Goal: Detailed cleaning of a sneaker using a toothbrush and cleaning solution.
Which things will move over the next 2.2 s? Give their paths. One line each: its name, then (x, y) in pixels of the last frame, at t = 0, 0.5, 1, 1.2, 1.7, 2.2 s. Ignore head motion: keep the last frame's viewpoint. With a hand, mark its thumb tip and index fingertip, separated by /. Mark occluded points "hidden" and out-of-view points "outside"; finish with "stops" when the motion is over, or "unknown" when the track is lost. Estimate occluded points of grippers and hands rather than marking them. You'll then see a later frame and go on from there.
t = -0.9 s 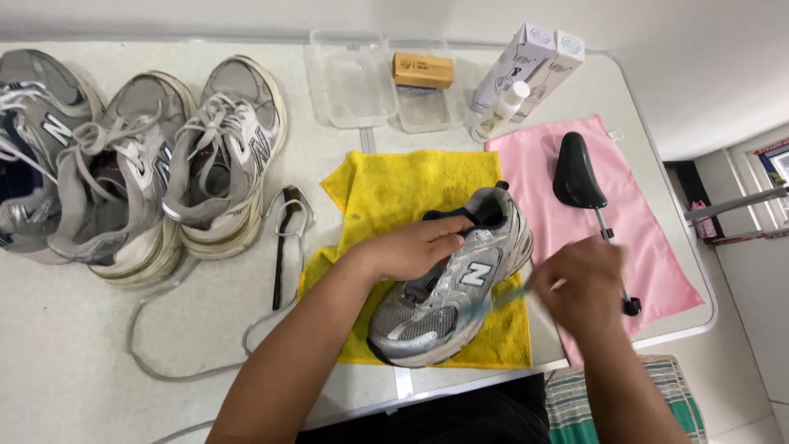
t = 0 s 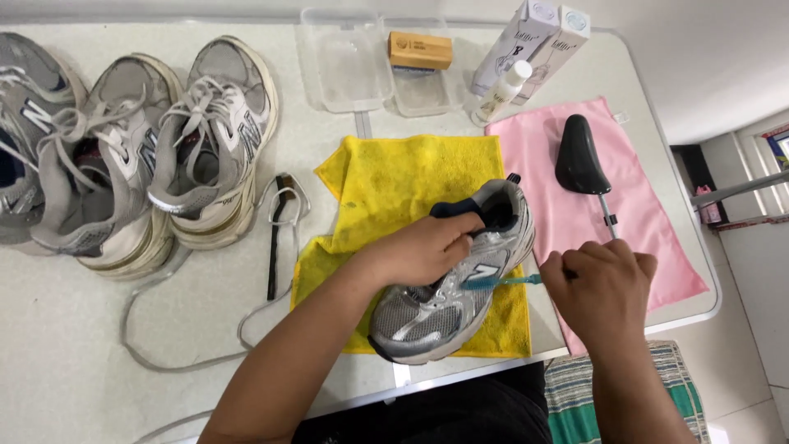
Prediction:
teal toothbrush: (513, 280) (500, 298) (476, 318) (494, 299) (512, 258) (481, 291)
left hand: (467, 241)/(484, 232) (467, 240)/(481, 218) (466, 241)/(480, 218) (465, 240)/(478, 216) (461, 237)/(472, 214) (460, 234)/(474, 223)
right hand: (544, 262)/(552, 284) (532, 272)/(546, 295) (508, 281)/(525, 303) (528, 270)/(542, 296) (543, 249)/(556, 275) (507, 264)/(522, 286)

